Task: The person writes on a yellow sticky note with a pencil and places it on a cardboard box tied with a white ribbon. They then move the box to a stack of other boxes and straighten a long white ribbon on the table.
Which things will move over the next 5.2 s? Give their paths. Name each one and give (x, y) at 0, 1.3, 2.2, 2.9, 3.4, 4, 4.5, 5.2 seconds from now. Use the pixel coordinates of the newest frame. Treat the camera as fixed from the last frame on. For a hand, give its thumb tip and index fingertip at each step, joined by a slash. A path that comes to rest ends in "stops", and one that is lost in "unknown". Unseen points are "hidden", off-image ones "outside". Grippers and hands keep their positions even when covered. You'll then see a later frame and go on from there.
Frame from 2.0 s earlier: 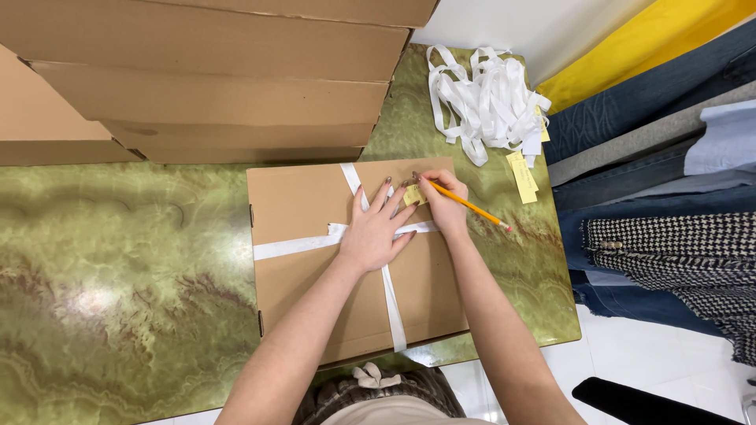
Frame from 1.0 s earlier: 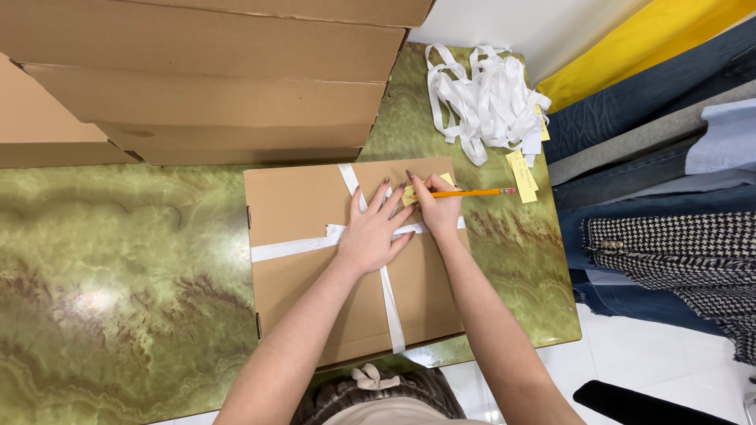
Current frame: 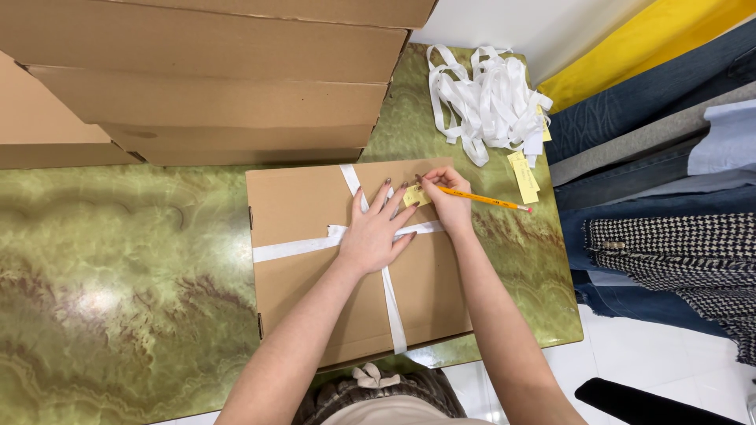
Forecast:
right hand: (422, 181)/(425, 177) (422, 174)/(424, 195) (433, 165)/(428, 189) (434, 168)/(427, 190) (425, 173)/(431, 195) (425, 174)/(430, 196) (428, 173)/(432, 195) (431, 175)/(434, 197)

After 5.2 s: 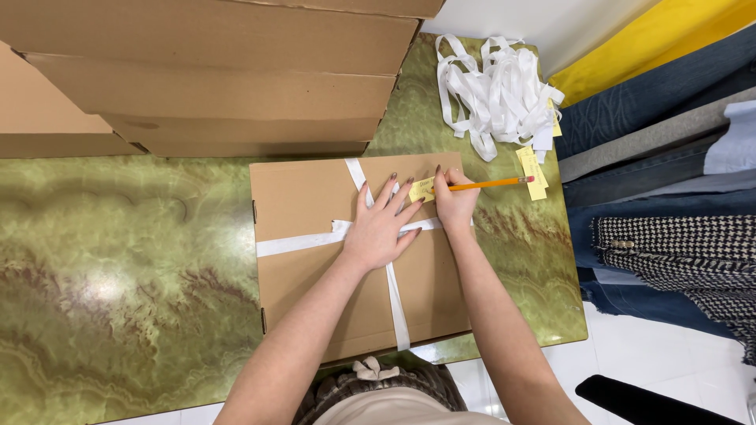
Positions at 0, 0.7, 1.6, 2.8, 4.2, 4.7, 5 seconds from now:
yellow pencil: (487, 184) (489, 187) (511, 176) (502, 177) (524, 188) stops
left hand: (419, 229)/(420, 204) (419, 230)/(420, 205) (420, 230)/(421, 204) (420, 227)/(422, 201) (420, 225)/(418, 198) (415, 229)/(401, 217) (411, 229)/(400, 220)
right hand: (438, 171)/(441, 192) (435, 166)/(438, 189) (491, 153)/(475, 181) (499, 201)/(513, 190) (443, 192)/(442, 184) (440, 191)/(437, 185) (440, 195)/(435, 189)

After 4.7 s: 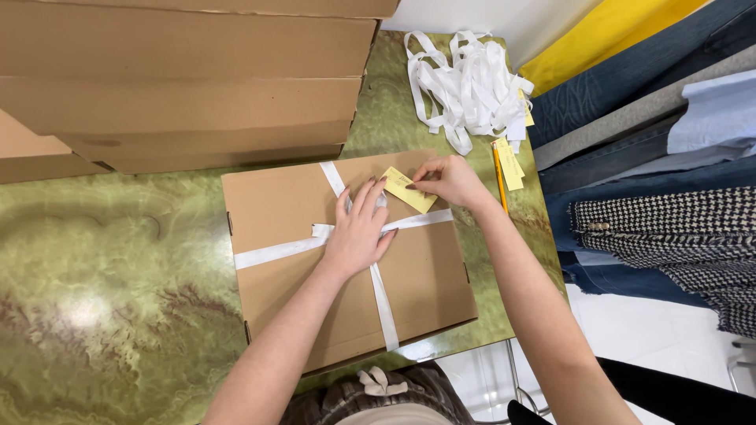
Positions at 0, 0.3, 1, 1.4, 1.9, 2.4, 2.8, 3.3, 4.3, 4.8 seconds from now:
yellow sticky note: (409, 190) (407, 195) (413, 197) (415, 197) (432, 214) (430, 221) (428, 222) (422, 228) (421, 259) (389, 338)
cardboard box tied with white ribbon: (346, 256) (346, 256) (346, 256) (346, 256) (346, 256) (346, 256) (346, 256) (353, 259) (350, 257) (317, 321)
left hand: (395, 232)/(380, 221) (391, 232)/(379, 224) (392, 237)/(384, 228) (400, 233)/(388, 223) (397, 231)/(391, 215) (402, 232)/(404, 212) (387, 225)/(377, 196) (271, 267)/(214, 251) (272, 343)/(238, 326) outside/(193, 418)
right hand: (418, 191)/(414, 185) (417, 195)/(412, 190) (422, 199)/(416, 194) (425, 197)/(419, 194) (434, 206)/(432, 207) (429, 215)/(424, 211) (436, 211)/(455, 177) (422, 235)/(454, 200) (439, 323)/(451, 291) outside/(430, 378)

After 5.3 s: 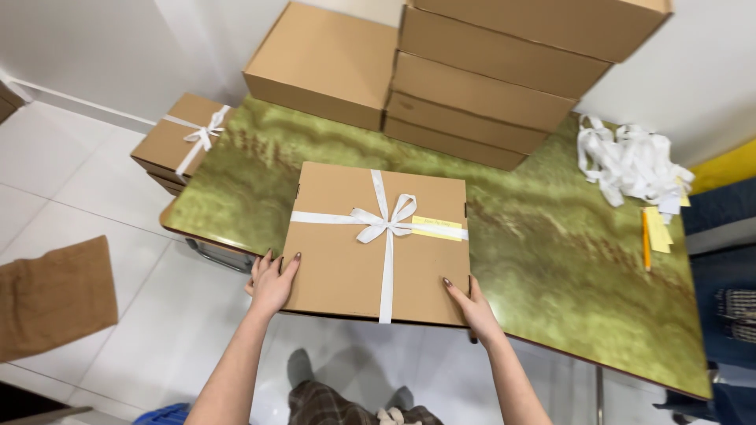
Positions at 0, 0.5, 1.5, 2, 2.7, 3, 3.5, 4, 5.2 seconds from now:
yellow sticky note: (437, 228) (320, 184) (207, 134) (138, 107) (175, 86) (208, 95) (233, 113) (236, 123) (236, 123)
cardboard box tied with white ribbon: (378, 243) (276, 201) (180, 158) (114, 131) (150, 111) (190, 112) (211, 130) (218, 135) (218, 135)
left hand: (299, 252)/(283, 258) (183, 201)/(180, 210) (47, 121)/(65, 136) outside (52, 56)/(58, 72) (104, 57)/(111, 68) (140, 72)/(142, 83) (142, 91)/(132, 88) (114, 64)/(118, 50)
right hand: (430, 278)/(459, 271) (281, 213)/(326, 209) (155, 143)/(214, 147) (76, 109)/(137, 115) (129, 69)/(170, 87) (164, 68)/(198, 91) (202, 92)/(230, 109) (187, 94)/(217, 100) (105, 51)/(124, 49)

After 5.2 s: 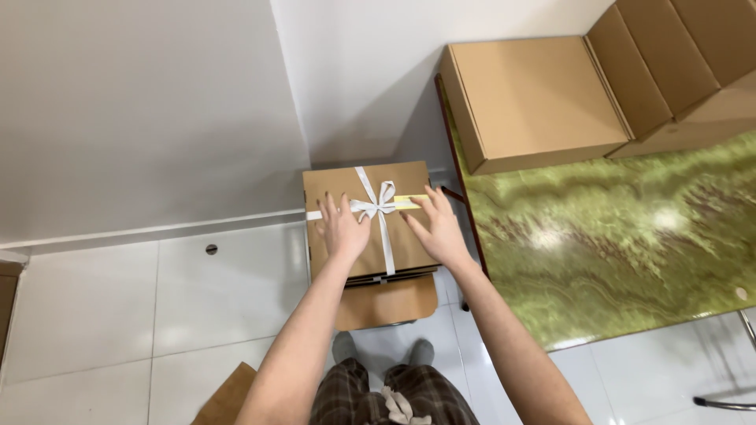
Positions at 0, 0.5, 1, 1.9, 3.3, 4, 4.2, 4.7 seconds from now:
left hand: (367, 218)/(345, 196) (518, 230)/(494, 202) (647, 263)/(627, 233) (727, 221)/(708, 199) outside outside outside outside
right hand: (405, 217)/(412, 202) (561, 241)/(567, 223) (697, 268)/(703, 256) outside outside outside outside outside

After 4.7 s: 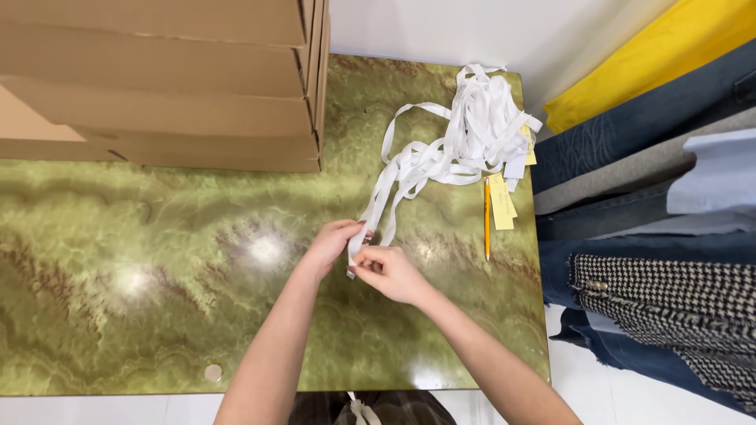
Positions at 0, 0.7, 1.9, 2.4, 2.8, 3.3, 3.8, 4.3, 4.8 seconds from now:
long white ribbon: (402, 179) (347, 237) (230, 292) (260, 274) (276, 273) (268, 273) (274, 268) (263, 274) (274, 268)
left hand: (366, 225)/(367, 230) (265, 287)/(268, 298) outside (240, 277)/(229, 259) (247, 251)/(247, 245) (245, 266)/(233, 245) (241, 266)/(241, 260) (137, 262)/(101, 249) (285, 279)/(283, 250)
right hand: (356, 271)/(353, 269) (351, 240)/(357, 249) (413, 254)/(399, 263) (331, 279)/(327, 288) (323, 292)/(324, 302) (311, 291)/(310, 298) (351, 281)/(353, 280) (360, 244)/(362, 251) (457, 230)/(455, 229)

